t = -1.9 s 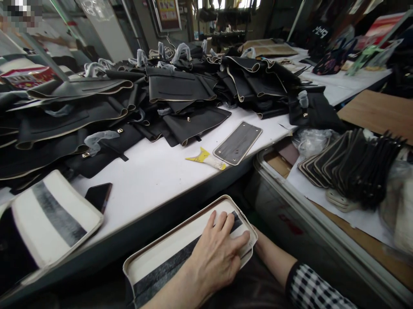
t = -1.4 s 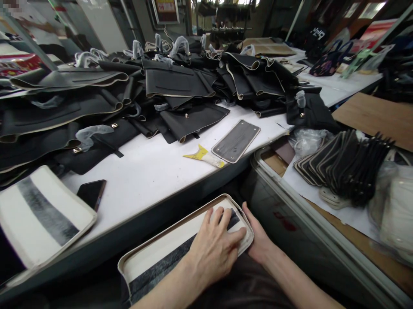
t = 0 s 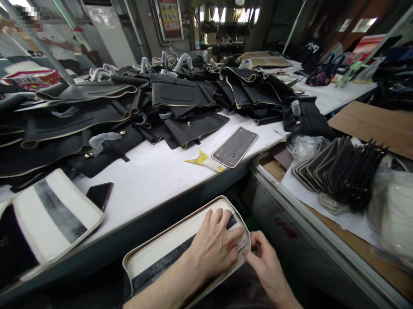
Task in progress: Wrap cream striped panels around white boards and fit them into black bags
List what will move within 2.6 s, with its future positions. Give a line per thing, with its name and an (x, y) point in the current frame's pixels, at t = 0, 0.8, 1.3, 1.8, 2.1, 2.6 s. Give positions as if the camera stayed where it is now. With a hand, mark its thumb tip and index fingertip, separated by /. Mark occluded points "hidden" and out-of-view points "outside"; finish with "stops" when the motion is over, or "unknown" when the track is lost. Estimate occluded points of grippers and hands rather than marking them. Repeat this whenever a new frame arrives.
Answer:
left hand: (237, 247)/(241, 234) (237, 243)/(234, 219) (236, 243)/(231, 221) (234, 243)/(229, 221) (227, 238)/(231, 219) (227, 241)/(229, 225)
right hand: (244, 249)/(251, 251) (237, 214)/(233, 216) (237, 215)/(232, 213) (236, 221)/(229, 214) (236, 231)/(229, 222) (227, 216)/(236, 213)

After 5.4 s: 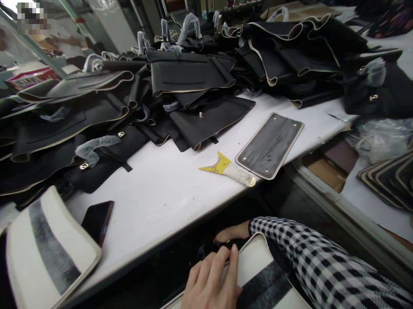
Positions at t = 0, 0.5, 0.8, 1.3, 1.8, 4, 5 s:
black bag with cream striped base panel: (236, 296) (234, 301) (233, 303) outside outside outside outside

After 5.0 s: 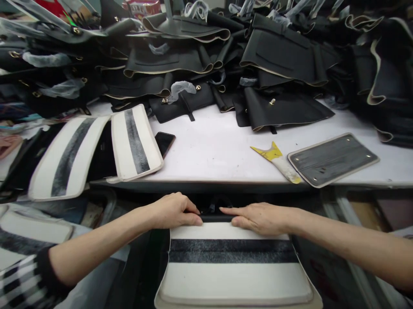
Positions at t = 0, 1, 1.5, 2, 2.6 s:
black bag with cream striped base panel: (232, 252) (235, 265) (239, 265) (225, 252) (237, 262)
left hand: (202, 220)/(200, 219) (289, 308)/outside (284, 299)/outside (282, 296)/(280, 307) outside/(281, 291)

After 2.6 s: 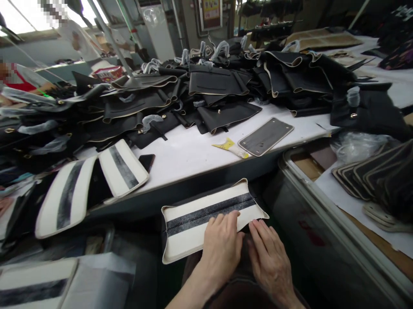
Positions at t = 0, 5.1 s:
black bag with cream striped base panel: (210, 215) (224, 211)
yellow forked plastic scraper: (232, 147) (285, 231)
left hand: (238, 232)/(239, 218) (277, 219)/(274, 219)
right hand: (252, 243)/(251, 225) (276, 222)/(278, 228)

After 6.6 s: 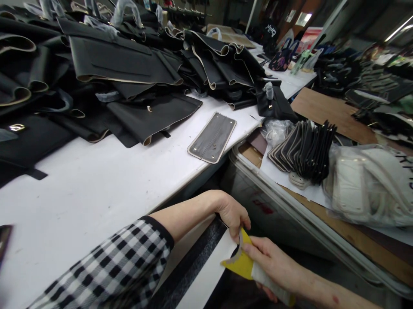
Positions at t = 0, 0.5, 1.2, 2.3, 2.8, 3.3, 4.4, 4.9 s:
black bag with cream striped base panel: (192, 262) (188, 275) (174, 306) (192, 267) (193, 268) (187, 278) stops
yellow forked plastic scraper: (253, 267) (240, 271) (271, 250) hidden hidden (223, 201) (220, 196) (223, 200)
left hand: (232, 241)/(251, 235) (244, 237)/(245, 228) (211, 209)/(215, 208) (203, 212)/(211, 218) (204, 212)/(206, 223) (210, 214)/(206, 225) (207, 215)/(207, 215) (207, 213)/(204, 221)
right hand: (240, 243)/(240, 257) (233, 244)/(233, 280) (255, 246)/(245, 249) unknown

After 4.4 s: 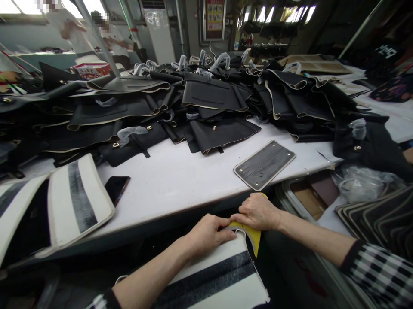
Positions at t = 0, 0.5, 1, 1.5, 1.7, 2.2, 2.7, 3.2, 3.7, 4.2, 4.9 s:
black bag with cream striped base panel: (203, 282) (204, 282) (196, 292) (195, 287) (199, 283) (198, 290) (178, 292) (155, 301) (142, 304) (141, 304) outside
yellow forked plastic scraper: (254, 227) (255, 232) (254, 246) (254, 250) (259, 238) (230, 224) (167, 252) (136, 257) (117, 264) (120, 261) (124, 260)
left hand: (236, 236)/(236, 237) (236, 235)/(231, 241) (239, 241)/(232, 243) (235, 232)/(235, 233) (235, 234)/(236, 231) (224, 247)/(225, 228) unknown
right hand: (232, 216)/(247, 217) (233, 216)/(246, 222) (236, 224)/(248, 234) (245, 226)/(255, 251) (263, 221)/(245, 227) (233, 230)/(231, 219) (148, 249)/(167, 247) (108, 261)/(133, 254) (85, 287)/(117, 265) (84, 294)/(116, 268) (87, 293)/(119, 268)

